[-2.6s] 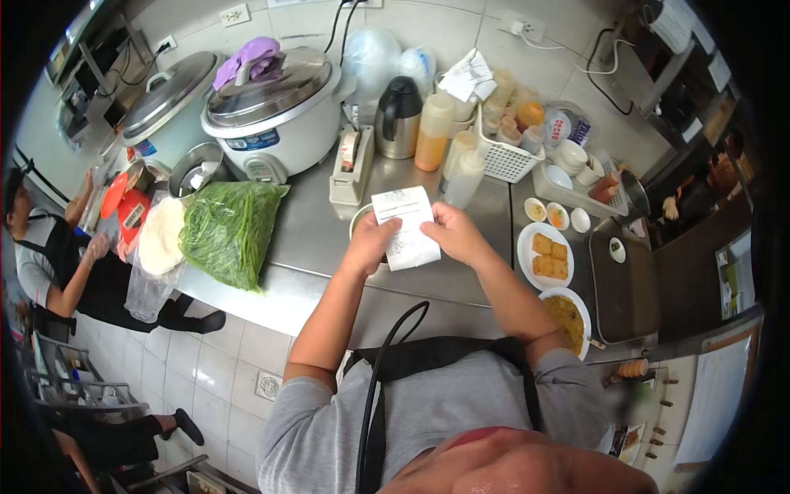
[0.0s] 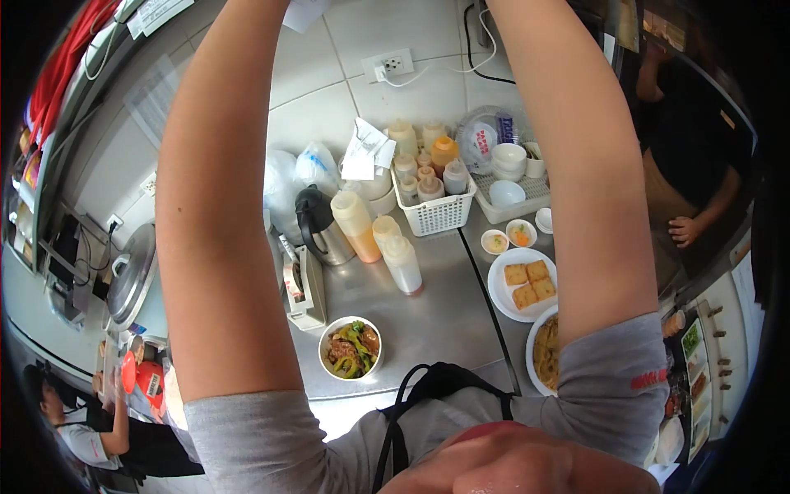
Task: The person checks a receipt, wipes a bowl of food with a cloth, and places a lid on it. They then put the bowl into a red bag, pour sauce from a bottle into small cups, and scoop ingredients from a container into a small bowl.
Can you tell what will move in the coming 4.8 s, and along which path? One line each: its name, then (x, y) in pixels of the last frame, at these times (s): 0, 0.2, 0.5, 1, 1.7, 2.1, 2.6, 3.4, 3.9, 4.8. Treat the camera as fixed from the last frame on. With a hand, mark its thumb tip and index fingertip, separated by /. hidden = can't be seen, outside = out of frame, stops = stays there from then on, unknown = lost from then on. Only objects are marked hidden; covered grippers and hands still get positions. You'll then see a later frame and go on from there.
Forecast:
white paper receipt: hidden (311, 20) (358, 173) (357, 300) (329, 324) (330, 324) (358, 325) (361, 311) (337, 301) (353, 126)
pen with grey cap: hidden hidden (452, 186) (423, 287) (390, 314) (390, 319) (409, 315) (476, 322) (479, 317) (455, 341)

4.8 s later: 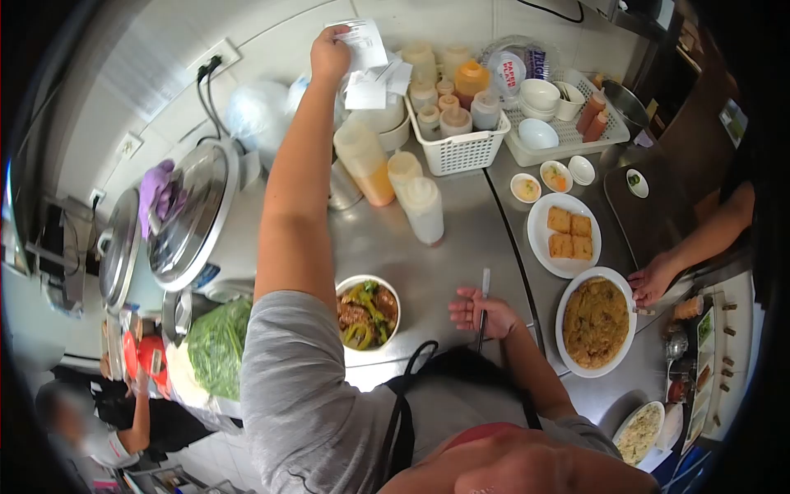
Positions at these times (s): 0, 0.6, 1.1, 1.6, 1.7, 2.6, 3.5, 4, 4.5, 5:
white paper receipt: (360, 44) (377, 77) hidden hidden hidden hidden hidden hidden hidden hidden
pen with grey cap: (484, 306) (480, 303) (289, 188) hidden hidden hidden hidden hidden hidden hidden
white paper bowl of beef and peppers: (367, 314) (367, 314) (367, 314) (367, 314) (367, 314) (383, 304) (415, 310) (431, 316) (446, 323) (452, 341)
blue cloth: hidden hidden hidden hidden hidden (597, 481) (540, 356) (519, 348) (491, 334) (500, 332)
left hand: (339, 41)/(346, 31) (353, 73)/(347, 46) (277, 328)/(274, 302) (304, 341)/(315, 328) (323, 334)/(334, 322) (353, 310)/(362, 301) (379, 313)/(385, 306) (395, 302)/(403, 305) (412, 304)/(417, 305) (414, 326)/(417, 326)
right hand: (476, 301)/(460, 293) (479, 285)/(459, 294) (269, 202)/(277, 195) (280, 210)/(293, 200) (329, 228)/(336, 222) (591, 463)/(594, 461) (563, 359)/(568, 349) (521, 315)/(527, 310) (451, 290)/(452, 286) (485, 302)/(485, 297)

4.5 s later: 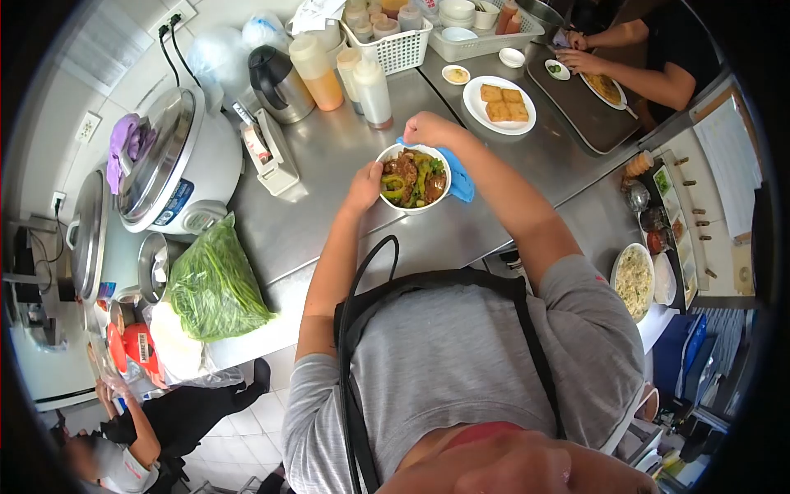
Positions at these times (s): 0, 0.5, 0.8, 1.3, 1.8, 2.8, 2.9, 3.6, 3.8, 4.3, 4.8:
white paper bowl of beef and peppers: (412, 178) (423, 188) (425, 195) (433, 197) (439, 196) (429, 189) (429, 189) (432, 183) (430, 177) (428, 174) (398, 170)
blue cloth: (456, 177) (462, 172) (469, 179) (477, 161) (480, 153) (470, 173) (471, 176) (469, 180) (472, 173) (472, 171) (505, 186)
left hand: (378, 164)/(383, 170) (384, 177)/(387, 184) (410, 157)/(404, 159) (413, 161)/(405, 163) (414, 162)/(405, 167) (414, 151)/(409, 153) (423, 152)/(418, 154) (410, 151)/(406, 156) (402, 148)/(400, 152) (398, 147)/(396, 149) (366, 153)/(366, 155)
right hand: (409, 143)/(409, 142) (441, 145)/(440, 144) (429, 154)/(429, 153) (428, 157)/(426, 154) (434, 157)/(433, 154) (457, 151)/(455, 149) (447, 152)/(444, 150) (463, 155)/(451, 156) (472, 155)/(458, 154) (474, 154)/(467, 153) (534, 163)/(530, 159)

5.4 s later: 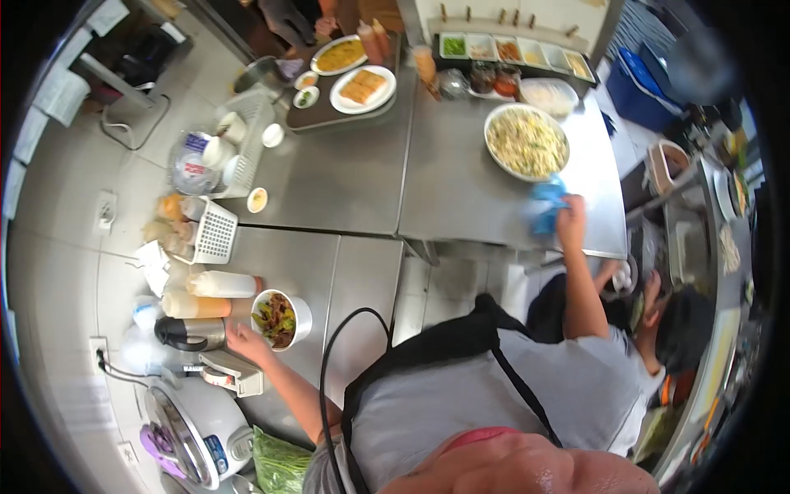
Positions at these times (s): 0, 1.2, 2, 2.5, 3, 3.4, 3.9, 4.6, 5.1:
blue cloth: (546, 205) (583, 160) stops
left hand: (240, 324)/(229, 319) (433, 196)/(422, 182) (435, 196)/(424, 183) (449, 211)/(446, 205) (479, 294)/(475, 297) (475, 292)/(475, 290) (464, 289)/(468, 276) (455, 281)/(459, 278) (459, 284)/(457, 277)
right hand: (565, 210)/(564, 200) (521, 251)/(522, 248) (519, 252)/(519, 249) (500, 264)/(498, 260) (488, 286)/(485, 282) (492, 287)/(489, 284) (485, 291)/(483, 284) (470, 273)/(473, 270) (479, 258)/(482, 255)

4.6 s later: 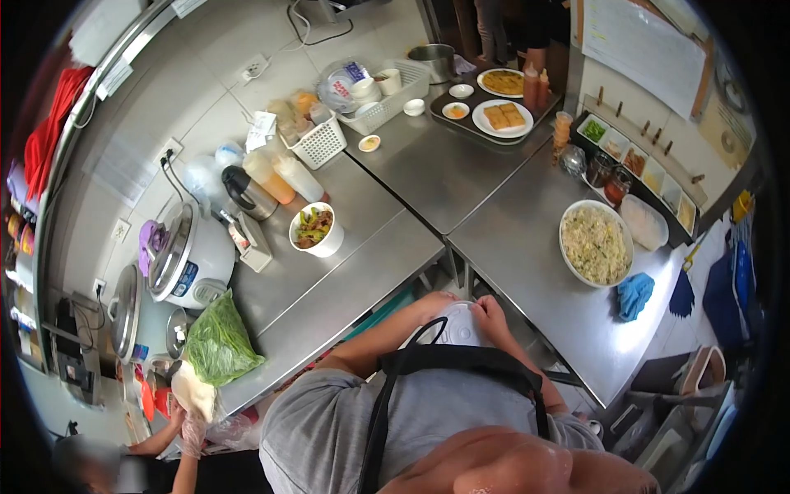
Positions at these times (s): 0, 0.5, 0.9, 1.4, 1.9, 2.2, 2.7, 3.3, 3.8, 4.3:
translucent round plastic lid: (458, 326) (470, 321) (505, 254) (487, 328) (481, 333) (492, 320) (488, 318) (470, 323) (474, 326) (481, 328)
translucent round plastic lid: hidden hidden (452, 250) (426, 238) (462, 303) (469, 278) (478, 242) (488, 256) (496, 267) (503, 268)
left hand: (459, 304)/(464, 306) (456, 303)/(460, 298) (429, 240)/(435, 230) (402, 239)/(401, 222) (463, 296)/(471, 292) (469, 257)/(473, 259) (463, 254)/(470, 238) (471, 276)/(484, 256) (483, 291)/(493, 270) (490, 289)/(497, 271)
right hand: (474, 307)/(478, 307) (488, 299)/(493, 299) (539, 242)/(535, 242) (506, 312)/(494, 317) (485, 299)/(488, 284) (491, 282)/(496, 275) (499, 270)/(499, 267) (477, 272)/(471, 273) (481, 279)/(475, 281) (489, 278)/(483, 283)

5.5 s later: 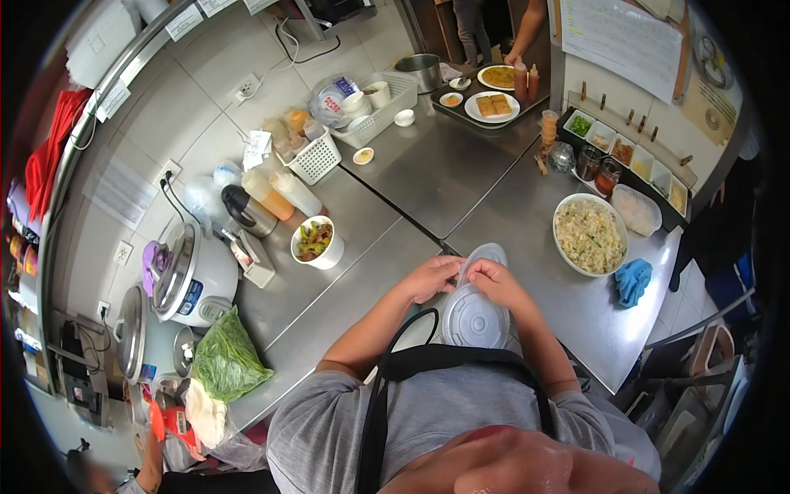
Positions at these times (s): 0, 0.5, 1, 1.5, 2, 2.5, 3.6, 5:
translucent round plastic lid: (475, 321) (479, 328) (479, 329) (479, 330) (484, 330) (476, 329) (359, 306) (460, 321)
translucent round plastic lid: (484, 259) (484, 258) (484, 259) (482, 264) (486, 265) (476, 260) (365, 246) (494, 250)
left hand: (458, 264)/(470, 265) (465, 273)/(470, 271) (472, 275)/(479, 272) (474, 277)/(478, 273) (476, 281)/(481, 277) (466, 279)/(472, 274) (349, 258)/(357, 256) (353, 209)/(351, 209)
right hand: (470, 276)/(469, 279) (468, 287)/(471, 289) (472, 286)/(481, 285) (473, 285)/(480, 285) (482, 284)/(478, 291) (469, 281)/(467, 290) (350, 266)/(355, 271) (492, 270)/(485, 277)

